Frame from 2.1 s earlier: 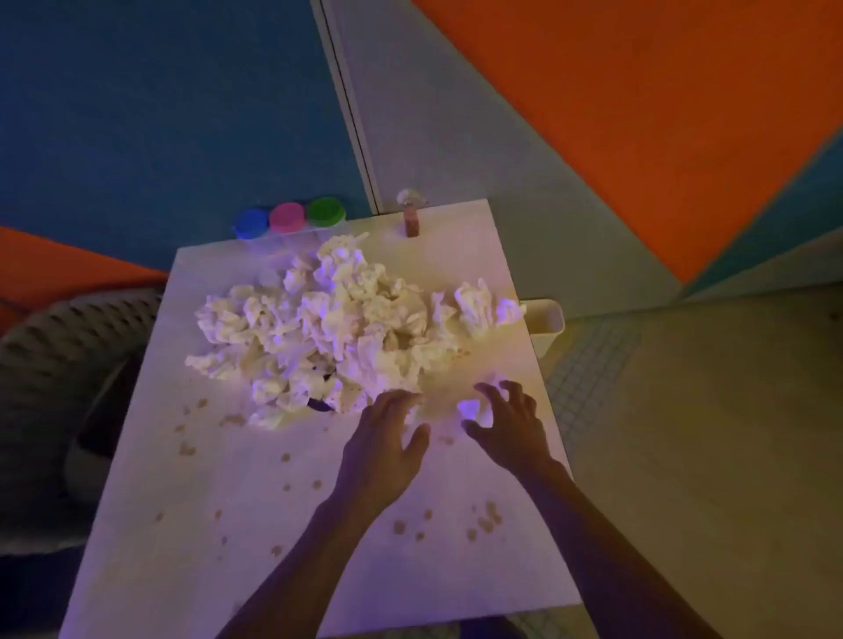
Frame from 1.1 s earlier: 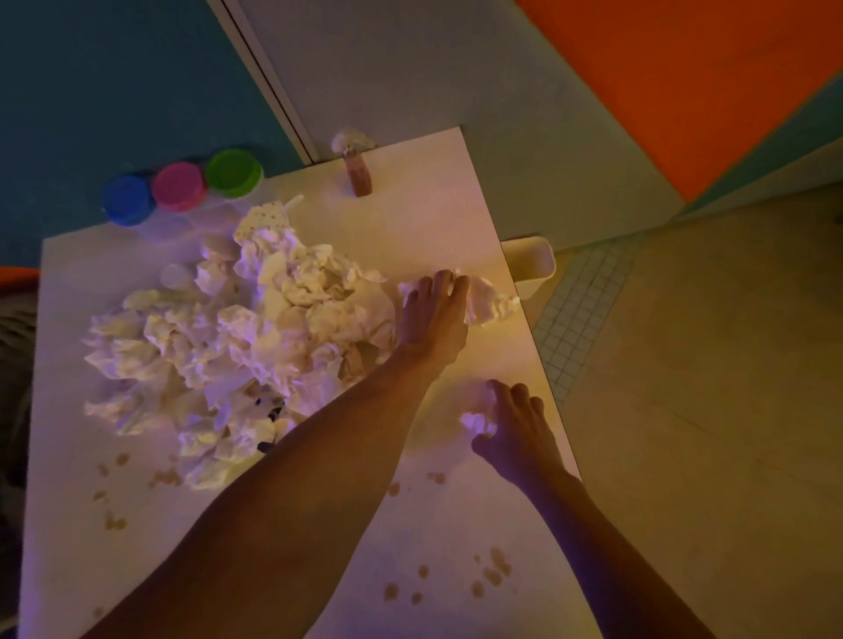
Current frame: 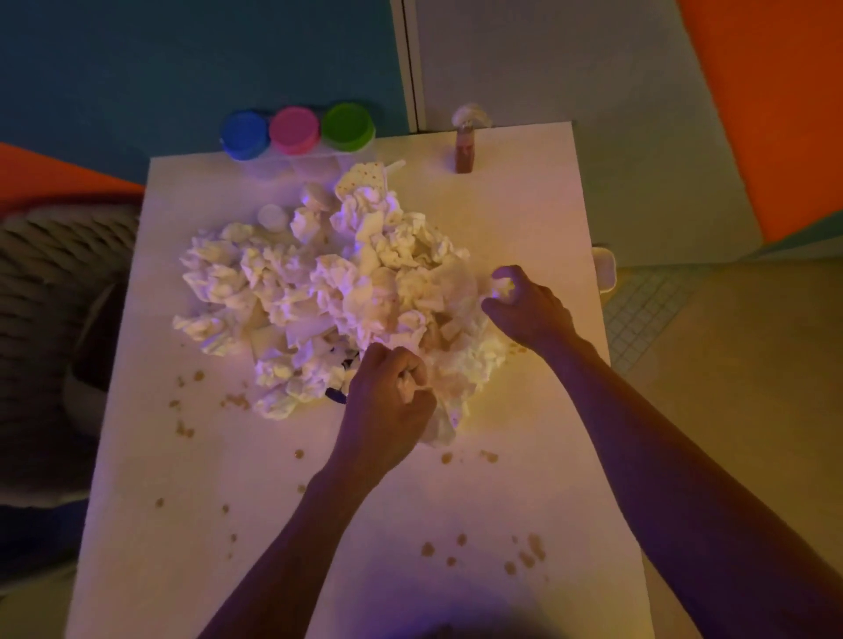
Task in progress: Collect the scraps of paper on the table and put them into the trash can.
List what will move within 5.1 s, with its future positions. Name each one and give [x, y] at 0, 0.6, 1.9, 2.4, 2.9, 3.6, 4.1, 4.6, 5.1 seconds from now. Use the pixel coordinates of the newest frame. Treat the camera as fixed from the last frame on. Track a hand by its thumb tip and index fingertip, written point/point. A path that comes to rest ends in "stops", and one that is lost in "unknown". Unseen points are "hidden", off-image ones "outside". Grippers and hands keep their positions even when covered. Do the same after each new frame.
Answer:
wad of crumpled white paper: [410, 382] [379, 351] [339, 407] [349, 420] [381, 402] [353, 427] [355, 457] [350, 459] [300, 481]
wad of crumpled white paper: [501, 289] [477, 328] [491, 367] [473, 381] [488, 386] [467, 404] [406, 424] [403, 424] [393, 427]
polka-dot cup piece: [441, 422] [441, 422] [441, 422] [441, 422] [441, 422] [432, 436] hidden hidden hidden
left hand: [421, 397]/[421, 385] [398, 348]/[376, 341] [307, 405]/[330, 388] [347, 435]/[347, 408] [363, 427]/[369, 376] [348, 447]/[334, 410] [341, 480]/[344, 443] [344, 476]/[341, 457] [309, 482]/[299, 474]
right hand: [486, 301]/[491, 278] [458, 341]/[475, 328] [481, 378]/[467, 372] [452, 396]/[473, 369] [475, 390]/[486, 392] [431, 384]/[455, 399] [404, 445]/[397, 386] [401, 439]/[405, 410] [378, 439]/[396, 409]

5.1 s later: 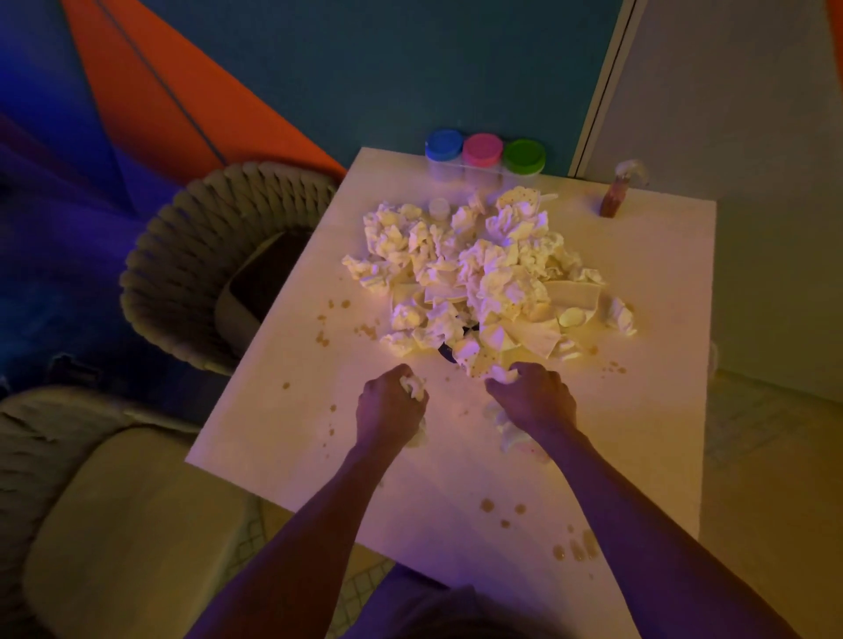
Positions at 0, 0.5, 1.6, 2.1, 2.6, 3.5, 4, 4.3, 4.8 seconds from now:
wad of crumpled white paper: [414, 393] [392, 350] [383, 352] [378, 354] [450, 375] [711, 521] [771, 458] outside outside
wad of crumpled white paper: [502, 378] [457, 349] [421, 343] [438, 331] [504, 400] [813, 602] outside outside outside
left hand: [424, 394]/[418, 385] [387, 362]/[391, 335] [380, 358]/[386, 336] [381, 366]/[383, 338] [453, 393]/[464, 356] [722, 544]/[730, 499] [788, 480]/[781, 438] outside outside
right hand: [490, 380]/[505, 368] [454, 362]/[452, 322] [420, 356]/[424, 333] [428, 340]/[439, 321] [492, 407]/[502, 381] [797, 600]/[812, 571] outside outside outside

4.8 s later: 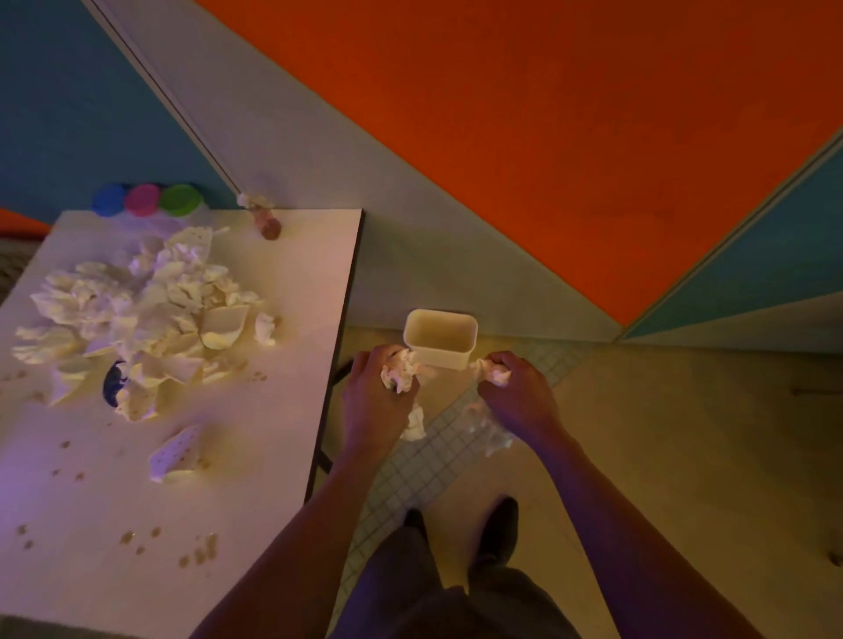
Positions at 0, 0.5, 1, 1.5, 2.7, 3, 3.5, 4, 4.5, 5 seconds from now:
wad of crumpled white paper: [400, 372] [400, 324] [402, 287] [424, 308] [436, 335] [435, 332] [425, 327] [425, 327] [425, 327] hidden
wad of crumpled white paper: [491, 374] [485, 327] [465, 291] [458, 310] [443, 335] [445, 337] hidden hidden hidden hidden
left hand: [416, 386]/[398, 351] [412, 339]/[394, 310] [411, 301]/[405, 275] [430, 315]/[426, 298] [432, 339]/[427, 329] [439, 340]/[434, 334] [444, 327]/[441, 315] [429, 285]/[426, 263] [331, 256]/[318, 232] [272, 331]/[254, 310]
right hand: [481, 384]/[482, 365] [471, 336]/[473, 322] [452, 295]/[458, 287] [450, 315]/[453, 308] [435, 338]/[440, 324] [437, 340]/[443, 332] [450, 325]/[452, 312] [440, 284]/[437, 269] [353, 252]/[346, 232] [269, 271]/[260, 259]

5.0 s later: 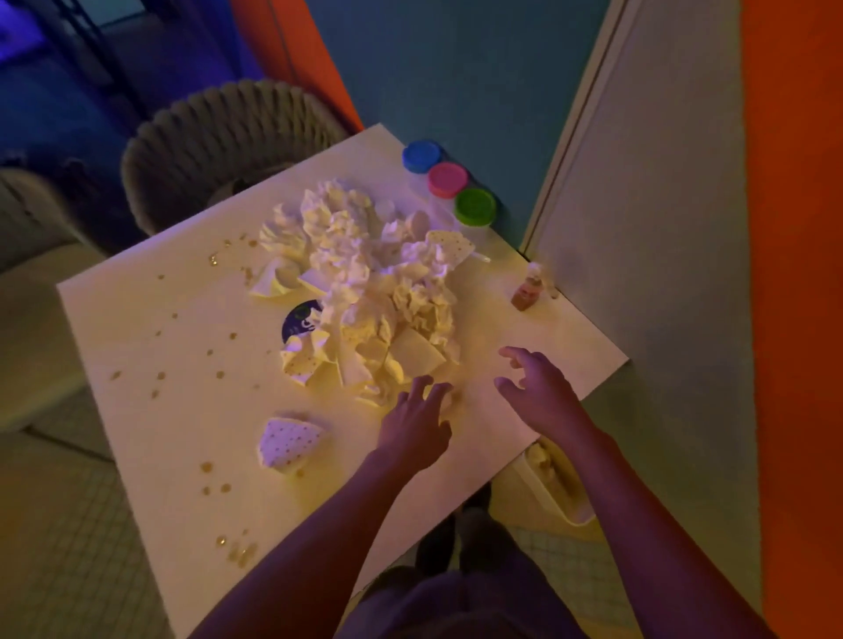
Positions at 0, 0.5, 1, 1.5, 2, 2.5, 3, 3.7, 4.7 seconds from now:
bunch of crumpled white tissue: [445, 390] [436, 378] [370, 389] [374, 386] [352, 393] [327, 293] [354, 286] [321, 277] [332, 255]
bunch of white paper scraps: [448, 350] [447, 339] [441, 334] [444, 337] [440, 334] [434, 305] [412, 267] [390, 258] [393, 260]
left hand: [447, 423]/[448, 385] [441, 405]/[449, 389] [388, 397]/[373, 395] [386, 397]/[371, 381] [365, 403]/[365, 395] [345, 319]/[337, 280] [358, 306]/[345, 287] [330, 269]/[328, 294] [348, 262]/[331, 260]
right hand: [498, 379]/[499, 352] [461, 349]/[452, 327] [447, 352]/[440, 329] [452, 351]/[451, 338] [445, 339]/[449, 333] [436, 303]/[435, 301] [400, 285]/[408, 273] [387, 268]/[394, 267] [391, 277]/[386, 251]

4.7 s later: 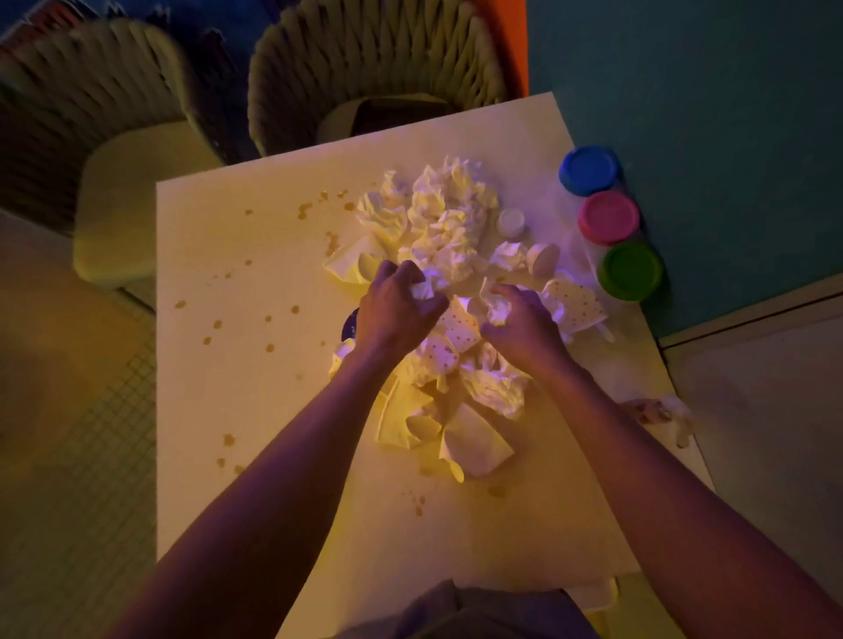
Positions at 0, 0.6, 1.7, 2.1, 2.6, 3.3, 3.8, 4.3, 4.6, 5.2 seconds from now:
bunch of crumpled white tissue: [424, 287] [396, 343] [406, 398] [505, 415] [533, 401] [553, 362] [555, 386] [531, 400] [526, 397] [507, 573]
bunch of white paper scraps: [495, 308] [484, 311] [504, 361] [523, 357] [562, 361] [563, 370] [531, 350] [510, 353] [537, 368] [564, 474]
left hand: [440, 298]/[422, 284] [407, 369]/[403, 323] [427, 381]/[409, 373] [483, 403]/[470, 382] [487, 395]/[474, 375] [505, 367]/[500, 341] [506, 393]/[498, 385] [487, 401]/[481, 389] [478, 385]/[474, 369] [503, 459]/[502, 440]
right hand: [484, 326]/[491, 287] [487, 319]/[482, 294] [485, 388]/[513, 353] [524, 373]/[535, 364] [548, 357]/[556, 362] [560, 379]/[562, 358] [535, 361]/[537, 321] [514, 372]/[512, 350] [521, 376]/[537, 369] [540, 480]/[555, 474]

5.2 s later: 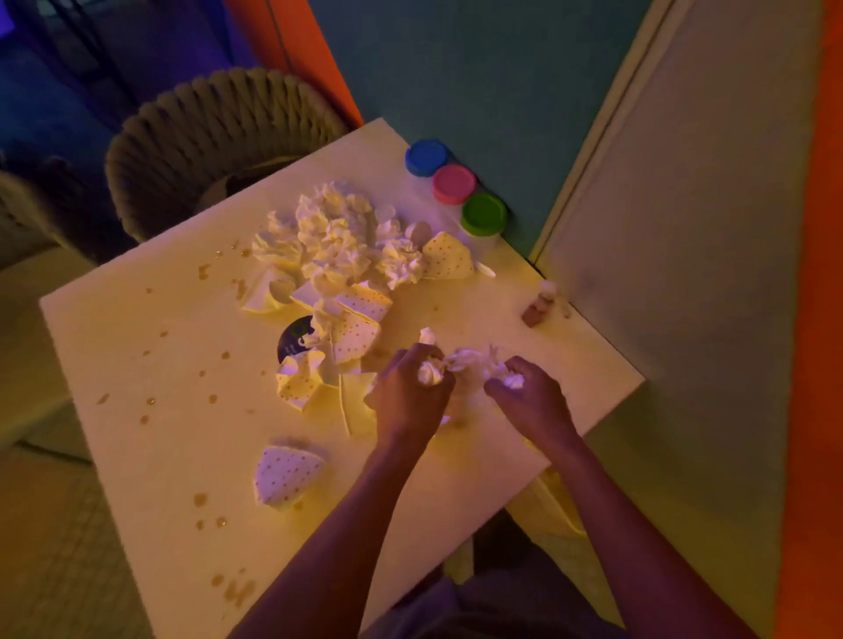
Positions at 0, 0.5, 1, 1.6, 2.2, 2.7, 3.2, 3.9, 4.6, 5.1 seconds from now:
bunch of crumpled white tissue: [439, 368] [662, 523] outside [732, 555] [602, 488] [581, 486] [577, 499] stops
bunch of white paper scraps: [504, 375] [636, 490] [756, 630] [699, 565] [594, 488] [582, 485] [576, 502] stops
small white paper scrap: hidden hidden hidden [524, 508] [524, 508] [524, 508] [524, 508] [524, 508] [528, 512] [535, 525]
left hand: [448, 375]/[442, 359] [574, 467]/[574, 444] [673, 563]/[670, 538] [638, 507]/[630, 493] [580, 479]/[572, 467] [568, 485]/[562, 456] [565, 483]/[565, 467] [538, 527]/[542, 521] [531, 520]/[527, 513] [539, 529]/[535, 524]
right hand: [485, 382]/[496, 377] [597, 481]/[608, 473] [708, 603]/[704, 585] [673, 557]/[664, 554] [577, 485]/[573, 486] [569, 468]/[573, 475] [579, 483]/[578, 479] [579, 493]/[580, 486] [584, 507]/[598, 499] [584, 511]/[600, 499]

